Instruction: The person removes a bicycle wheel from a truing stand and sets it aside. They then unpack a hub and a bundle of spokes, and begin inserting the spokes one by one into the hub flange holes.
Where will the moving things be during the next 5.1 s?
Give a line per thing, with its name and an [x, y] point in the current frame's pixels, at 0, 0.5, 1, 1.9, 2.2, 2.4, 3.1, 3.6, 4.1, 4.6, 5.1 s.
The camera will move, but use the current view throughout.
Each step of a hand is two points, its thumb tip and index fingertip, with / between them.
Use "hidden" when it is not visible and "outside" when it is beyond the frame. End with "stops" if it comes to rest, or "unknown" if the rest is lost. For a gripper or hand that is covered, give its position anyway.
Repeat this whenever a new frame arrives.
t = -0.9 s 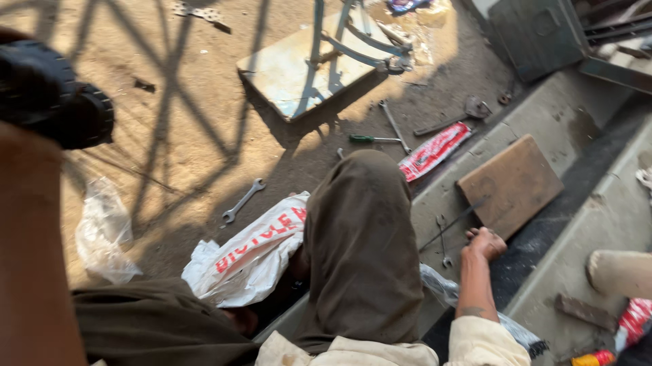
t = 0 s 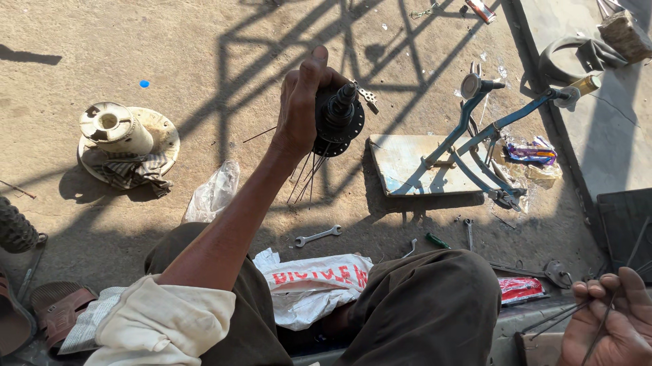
black bicycle wheel hub: [337, 117] [346, 117] [340, 119] [342, 119] [345, 120] [345, 122] [350, 123] [340, 115] stops
bunch of thin black spokes: [609, 300] [557, 228] [478, 193] [481, 91] [479, 92] [473, 92] [396, 93] [443, 96] [453, 94] [444, 93] [439, 73]
left hand: [310, 57]/[349, 94] [320, 59]/[355, 95] [319, 58]/[354, 94] [324, 60]/[353, 95] [327, 65]/[356, 99] [327, 66]/[355, 100] [334, 65]/[359, 104] [312, 55]/[350, 94] stops
right hand: [602, 305]/[622, 282] [568, 229]/[549, 218] [489, 189]/[463, 190] [475, 84]/[462, 97] [473, 85]/[459, 95] [469, 80]/[455, 95] [377, 107]/[371, 90] [420, 105]/[415, 102] [444, 99]/[437, 96] [425, 101]/[417, 98] [421, 110]/[435, 67]

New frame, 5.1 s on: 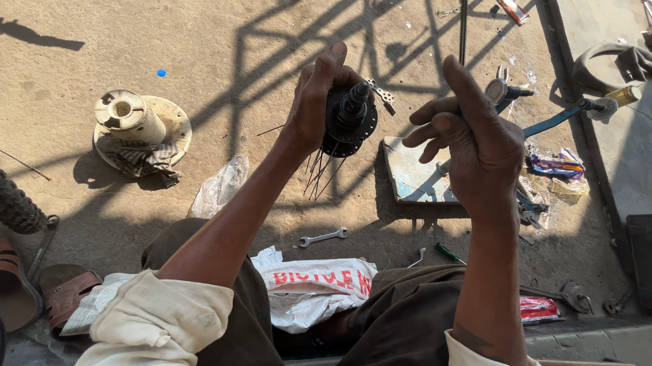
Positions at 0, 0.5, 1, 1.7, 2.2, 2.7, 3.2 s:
bunch of thin black spokes: [461, 76] [537, 104] [454, 112] [531, 82] [541, 101] [527, 89] [506, 83]
left hand: [329, 50]/[365, 97] [341, 62]/[373, 111] [344, 59]/[371, 109] [338, 59]/[371, 107] [337, 59]/[371, 107] [337, 59]/[371, 107] [340, 63]/[371, 110]
right hand: [438, 115]/[456, 70] [564, 96]/[536, 87] [452, 99]/[454, 70] [515, 97]/[545, 66] [526, 86]/[508, 89] [498, 88]/[485, 99] [452, 94]/[454, 101]

